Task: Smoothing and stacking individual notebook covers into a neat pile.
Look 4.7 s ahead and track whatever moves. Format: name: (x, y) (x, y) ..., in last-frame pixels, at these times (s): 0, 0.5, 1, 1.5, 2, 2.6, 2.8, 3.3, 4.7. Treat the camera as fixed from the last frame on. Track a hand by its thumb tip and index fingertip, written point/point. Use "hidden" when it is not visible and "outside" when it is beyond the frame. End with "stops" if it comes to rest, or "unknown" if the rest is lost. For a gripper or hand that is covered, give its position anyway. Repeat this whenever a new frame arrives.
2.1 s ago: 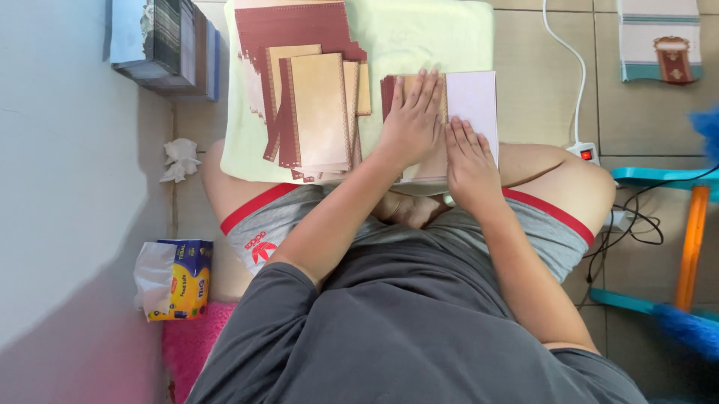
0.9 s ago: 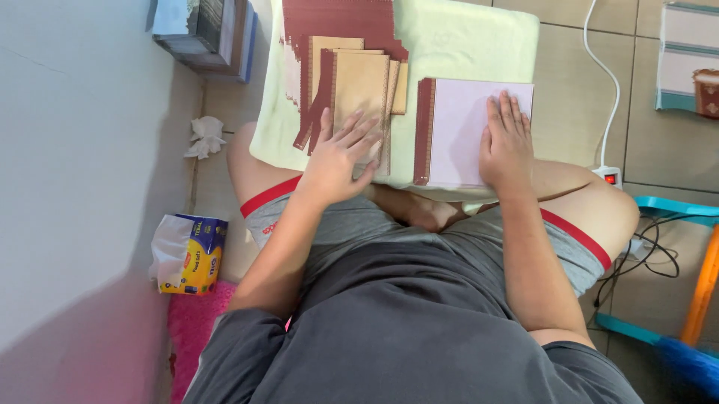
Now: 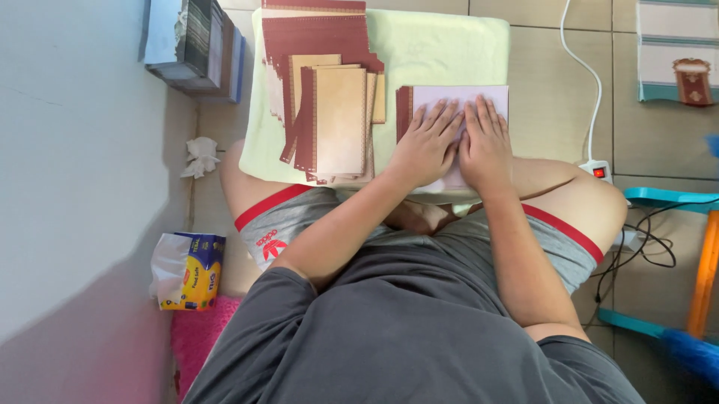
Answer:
tan and maroon notebook cover: (454, 137) (454, 137) (454, 137) (454, 137) (453, 135) (440, 127) (434, 129) stops
left hand: (455, 147)/(462, 113) (452, 145)/(461, 115) (450, 148)/(459, 120) (451, 151)/(459, 120) (457, 135)/(459, 122) (445, 122)/(437, 71) (452, 130)/(459, 101) (451, 128)/(450, 91) (454, 105)/(451, 69)
right hand: (463, 135)/(467, 105) (462, 136)/(466, 106) (459, 140)/(463, 109) (471, 140)/(486, 113) (480, 151)/(508, 120) (434, 184)/(451, 146) (451, 174)/(450, 141) (459, 171)/(456, 137) (461, 161)/(465, 127)

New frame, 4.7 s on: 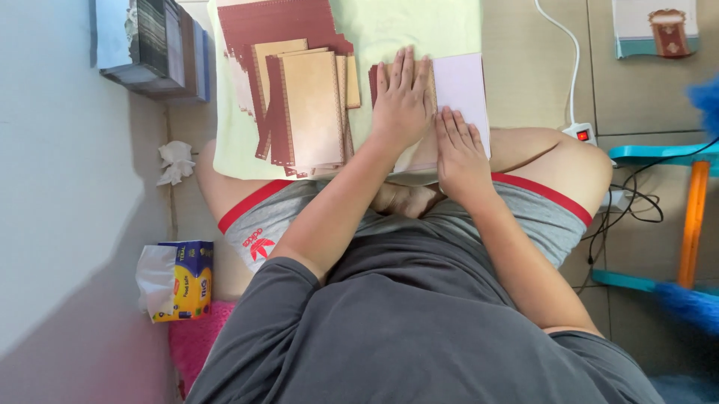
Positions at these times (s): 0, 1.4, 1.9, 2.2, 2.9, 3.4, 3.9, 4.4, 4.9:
tan and maroon notebook cover: (407, 116) (408, 115) (407, 114) (406, 120) (389, 130) (318, 113) (312, 112) stops
tan and maroon notebook cover: (460, 95) (460, 95) (460, 95) (460, 95) (460, 95) (460, 95) (430, 121) (432, 120) (411, 116)
stack of unfolded white-backed covers: (435, 114) (435, 114) (435, 114) (435, 114) (435, 114) (435, 114) (435, 114) (432, 121) (419, 117)
left hand: (429, 92)/(422, 55) (427, 93)/(427, 54) (431, 88)/(425, 53) (429, 144)/(432, 109) (385, 173)/(399, 149) (367, 153)/(344, 108) (432, 134)/(436, 94) (433, 136)/(435, 95) (428, 107)/(438, 101)
right hand: (440, 150)/(441, 115) (440, 137)/(439, 104) (442, 141)/(441, 107) (444, 143)/(438, 109) (439, 99)/(440, 77) (442, 101)/(439, 68) (469, 107)/(481, 79) (464, 134)/(486, 101) (438, 158)/(426, 113)

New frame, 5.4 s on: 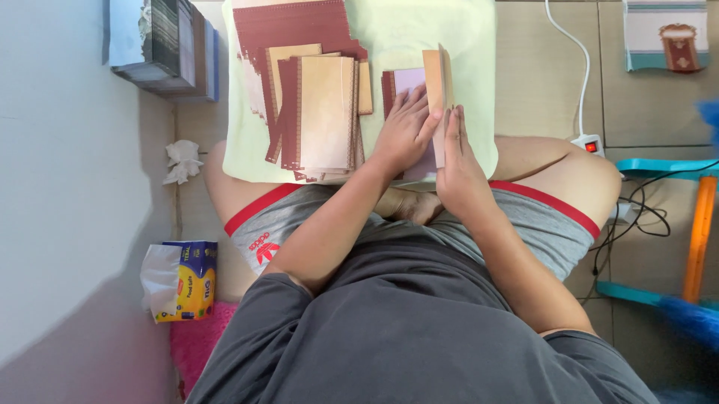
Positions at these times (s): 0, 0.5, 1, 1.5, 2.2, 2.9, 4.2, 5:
tan and maroon notebook cover: (429, 116) (423, 119) stops
left hand: (439, 112)/(445, 100) (428, 124)/(419, 68) (439, 115)/(435, 77) (439, 108)/(425, 74) (435, 112)/(426, 75) (437, 108)/(424, 73) (434, 92)/(424, 57) (437, 93)/(425, 58)
right hand: (451, 161)/(451, 115) (446, 156)/(447, 122) (448, 154)/(443, 121) (447, 136)/(448, 104) (445, 141)/(441, 108) (446, 131)/(449, 101) (440, 96)/(442, 66) (447, 124)/(447, 92)

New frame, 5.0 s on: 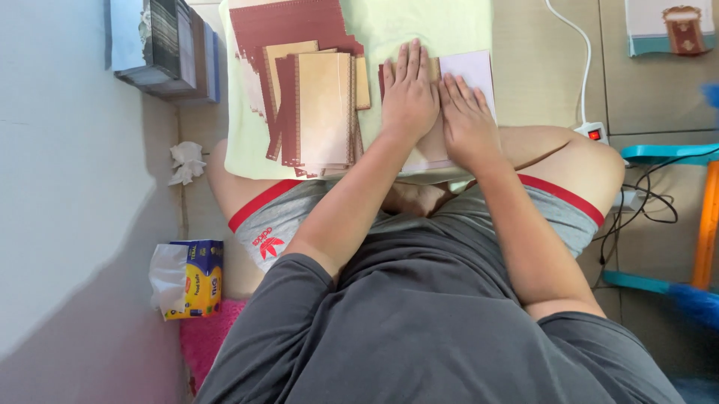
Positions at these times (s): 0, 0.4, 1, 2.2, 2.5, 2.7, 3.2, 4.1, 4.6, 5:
tan and maroon notebook cover: (416, 111) (417, 111) (414, 121) (314, 105) stops
tan and maroon notebook cover: (470, 90) (470, 90) (470, 90) (444, 115) (438, 109) (438, 109) (434, 116) (432, 112) (421, 113) (416, 116)
left hand: (434, 84)/(419, 48) (433, 82)/(421, 49) (439, 122)/(440, 86) (424, 130)/(428, 106) (440, 128)/(443, 93) (440, 125)/(440, 90) (435, 110)/(442, 105) (431, 106)/(438, 90) (423, 117)/(403, 64) (433, 92)/(435, 58)
right hand: (444, 114)/(442, 82) (445, 102)/(440, 71) (450, 140)/(444, 110) (454, 131)/(452, 99) (470, 129)/(492, 93) (481, 129)/(516, 92) (437, 153)/(445, 116) (428, 162)/(447, 113) (436, 148)/(437, 116) (441, 151)/(435, 118)

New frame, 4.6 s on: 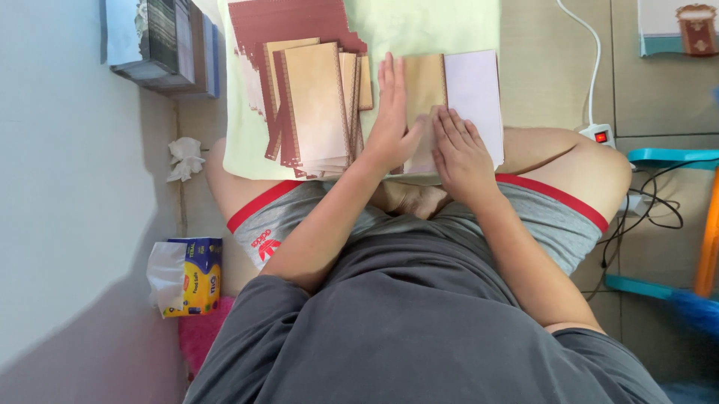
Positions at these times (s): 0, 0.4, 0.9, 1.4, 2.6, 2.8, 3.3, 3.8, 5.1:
left hand: (422, 116)/(402, 61) (432, 90)/(435, 56) (434, 90)/(419, 52) (432, 89)/(421, 52) (435, 89)/(425, 51) (433, 87)/(430, 51) (431, 90)/(426, 50) (429, 84)/(417, 48) (429, 90)/(419, 54)
right hand: (435, 148)/(436, 115) (439, 151)/(434, 118) (445, 126)/(443, 94) (440, 91)/(433, 61) (444, 123)/(444, 92) (438, 89)/(441, 56) (445, 127)/(438, 95) (446, 148)/(439, 112) (447, 133)/(447, 99)

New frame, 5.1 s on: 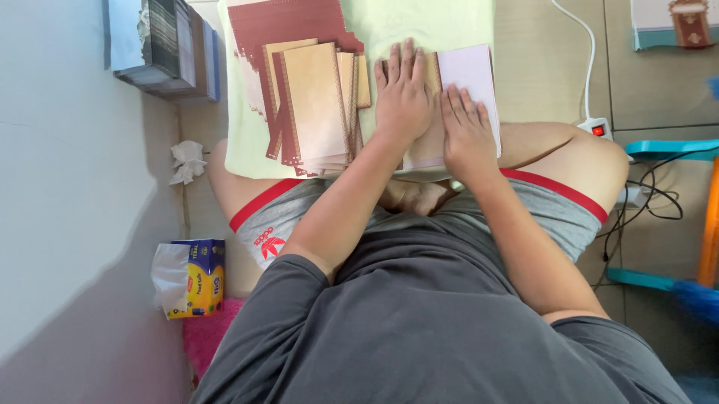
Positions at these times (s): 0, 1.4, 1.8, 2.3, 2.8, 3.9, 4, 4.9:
tan and maroon notebook cover: (412, 110) (400, 136) (315, 110) stops
tan and maroon notebook cover: (467, 84) (467, 84) (467, 84) (440, 108) (443, 110) (419, 113) (418, 115) (414, 119)
left hand: (427, 86)/(416, 50) (405, 181)/(424, 143) (334, 155)/(344, 125) (445, 120)/(449, 91) (448, 133)/(454, 97) (425, 111)/(400, 58) (439, 119)/(442, 87) (429, 107)/(424, 70)
right hand: (445, 127)/(445, 93) (454, 129)/(450, 99) (456, 128)/(456, 99) (455, 128)/(455, 99) (482, 128)/(499, 99) (438, 164)/(438, 128) (453, 157)/(438, 129) (444, 120)/(435, 87)

